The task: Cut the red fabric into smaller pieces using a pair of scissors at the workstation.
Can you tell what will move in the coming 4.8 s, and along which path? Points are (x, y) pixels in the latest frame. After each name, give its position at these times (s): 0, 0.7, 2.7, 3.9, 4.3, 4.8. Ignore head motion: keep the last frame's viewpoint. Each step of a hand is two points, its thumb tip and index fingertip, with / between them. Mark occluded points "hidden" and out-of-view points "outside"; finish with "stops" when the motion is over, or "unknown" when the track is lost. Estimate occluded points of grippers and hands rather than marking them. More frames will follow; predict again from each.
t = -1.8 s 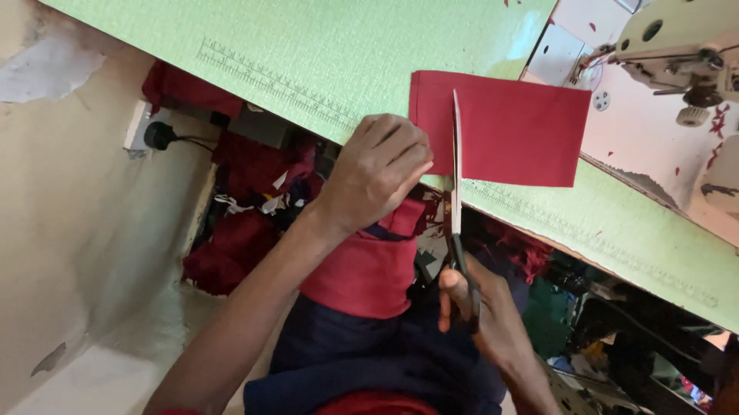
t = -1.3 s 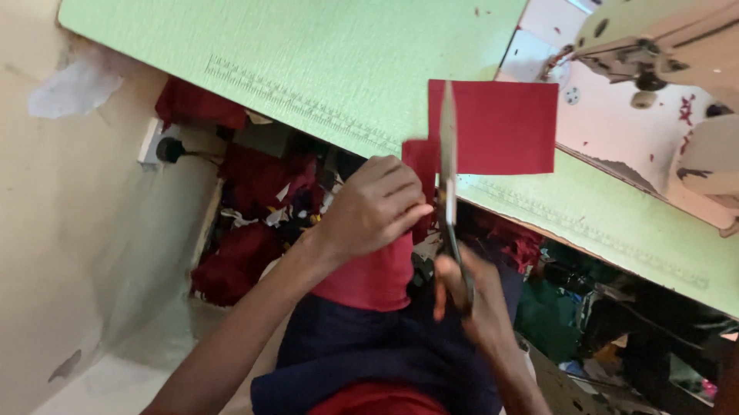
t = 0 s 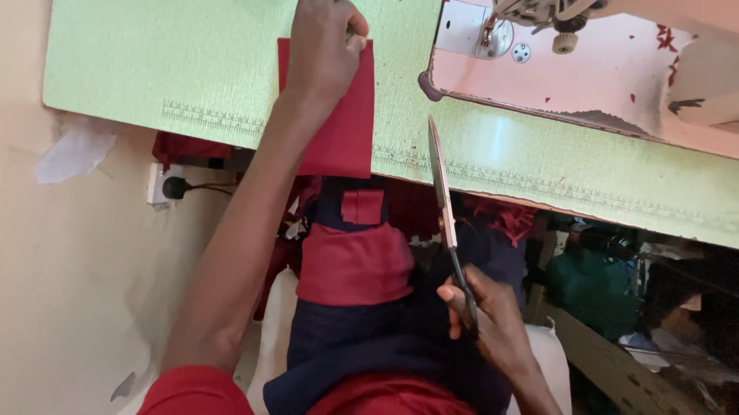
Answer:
black-handled scissors: (447, 225) (463, 181) (617, 121) stops
red fabric piece: (337, 113) (381, 140) outside hidden hidden hidden
red fabric piece: (356, 265) (356, 265) (356, 265) (418, 217) (459, 296) (357, 162)
left hand: (366, 37)/(365, 43) (400, 103)/(386, 57) outside (260, 188)/(276, 189) (321, 236)/(352, 219) (363, 72)/(348, 33)
right hand: (441, 286)/(447, 301) (458, 263)/(505, 249) outside (490, 204)/(497, 206) (495, 313)/(502, 306) (401, 259)/(393, 253)

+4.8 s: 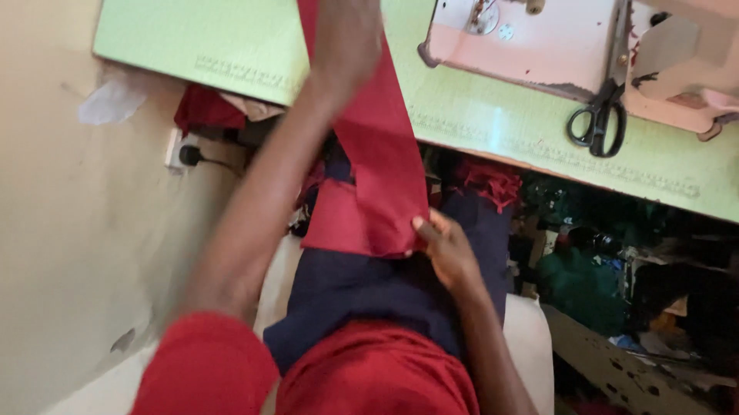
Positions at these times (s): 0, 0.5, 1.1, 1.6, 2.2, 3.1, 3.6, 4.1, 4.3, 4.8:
red fabric piece: (379, 127) (395, 117) (383, 77) (385, 78) (387, 74) (390, 58) (374, 65) (386, 70) (385, 70) (384, 63)
right hand: (414, 222)/(406, 219) (415, 215)/(424, 186) (422, 174)/(424, 142) (415, 141)/(430, 124) (412, 130)/(428, 107) (459, 104)/(433, 88) (468, 107)/(431, 97) (471, 102)/(443, 97) stops

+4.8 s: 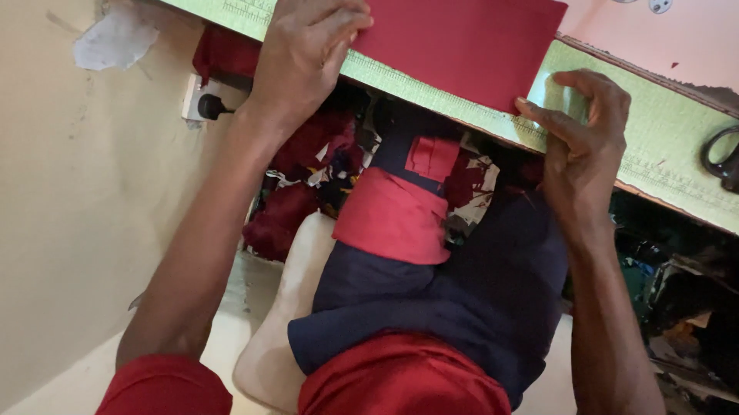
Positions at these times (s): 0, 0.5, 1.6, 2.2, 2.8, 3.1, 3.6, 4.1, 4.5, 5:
black-handled scissors: (723, 157) (723, 157) (484, 225) (485, 199) (482, 165) (478, 140) (561, 168) (558, 207) (529, 197) (531, 190)
red fabric piece: (456, 44) (470, 54) (539, 72) (543, 76) (539, 76) (536, 76) (565, 68) outside (475, 37) (478, 43)
left hand: (356, 31)/(369, 18) (386, 55)/(387, 47) (478, 107)/(470, 107) (463, 110)/(458, 109) (456, 113)/(450, 115) (454, 115)/(450, 119) (530, 79)/(556, 31) (481, 20)/outside (500, 81)/outside (499, 91)/(516, 0)
right hand: (552, 109)/(520, 99) (554, 109)/(547, 110) (471, 299)/(465, 311) (461, 269)/(464, 281) (462, 236)/(464, 258) (465, 214)/(463, 245) (531, 249)/(513, 270) (551, 269)/(522, 302) (522, 275)/(497, 288) (513, 264)/(513, 289)

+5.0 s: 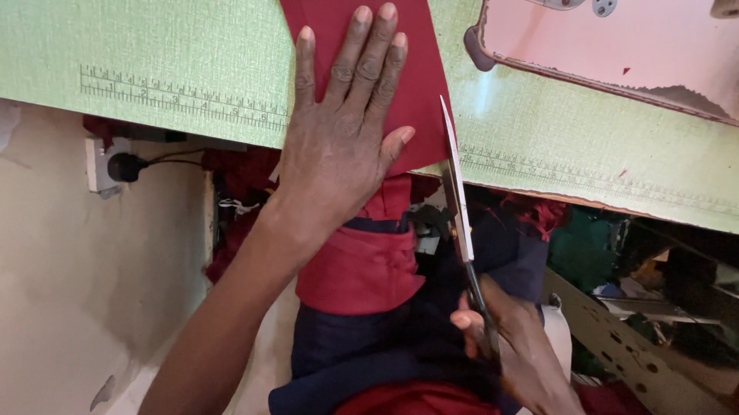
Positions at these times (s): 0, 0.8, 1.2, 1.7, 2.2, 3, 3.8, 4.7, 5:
black-handled scissors: (462, 233) (441, 232) (426, 211) (424, 184) (489, 242) (481, 151) (683, 144) stops
red fabric piece: (375, 81) (371, 107) (363, 121) (360, 133) (365, 115) (371, 106) (306, 36) outside hidden
left hand: (412, 125)/(404, 33) (400, 75)/outside (392, 100)/(372, 13) (397, 128)/(382, 41) (363, 24)/(373, 19) (383, 39)/outside (306, 119)/(297, 109) outside (252, 180)/(253, 171)
right hand: (458, 309)/(465, 324) (434, 307)/(444, 326) (413, 284)/(432, 306) (409, 263)/(419, 276) (444, 292)/(422, 305) (471, 235)/(514, 229) (344, 169)/(358, 122) unknown

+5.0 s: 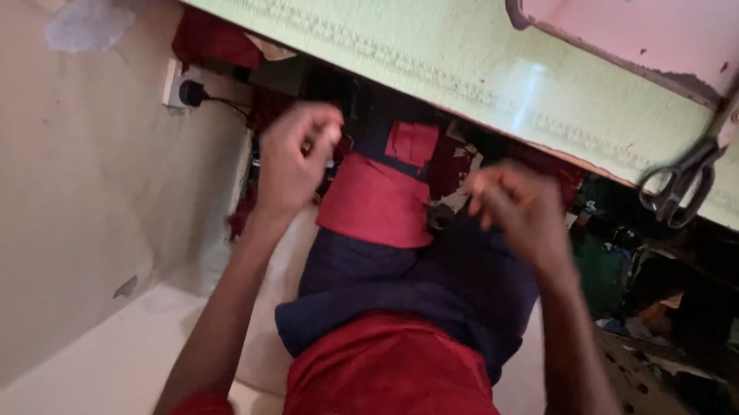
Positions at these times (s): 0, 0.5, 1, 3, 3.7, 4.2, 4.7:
red fabric piece: (375, 204) (374, 205) (376, 209) outside (453, 117) (485, 116) (494, 124)
left hand: (337, 123)/(340, 115) (347, 170)/(348, 154) (293, 178)/(290, 171) outside (497, 5)/outside outside unknown
right hand: (474, 176)/(467, 184) (410, 212)/(414, 197) (419, 247)/(422, 235) (469, 220)/(457, 222) (425, 190)/(417, 191) (486, 213)/(475, 200) (473, 252)/(469, 256)

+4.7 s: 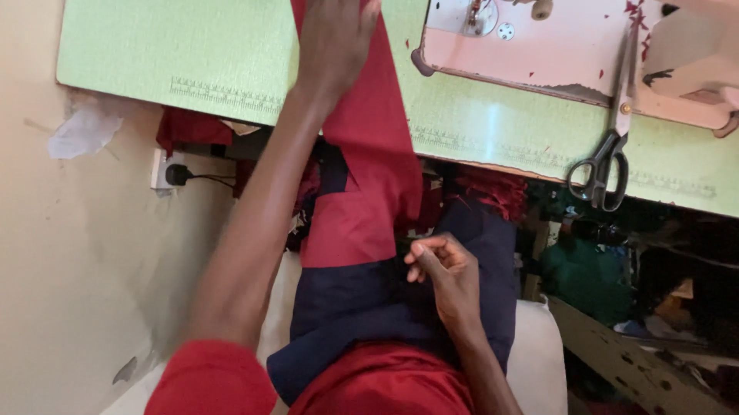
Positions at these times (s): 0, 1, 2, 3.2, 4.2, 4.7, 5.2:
red fabric piece: (380, 123) (387, 125) (368, 121) (382, 106) (349, 105) (356, 107) (355, 109)
right hand: (417, 244)/(417, 249) (414, 231)/(418, 216) (402, 194)/(416, 159) (398, 201)/(420, 154) (450, 153)/(425, 142) stops

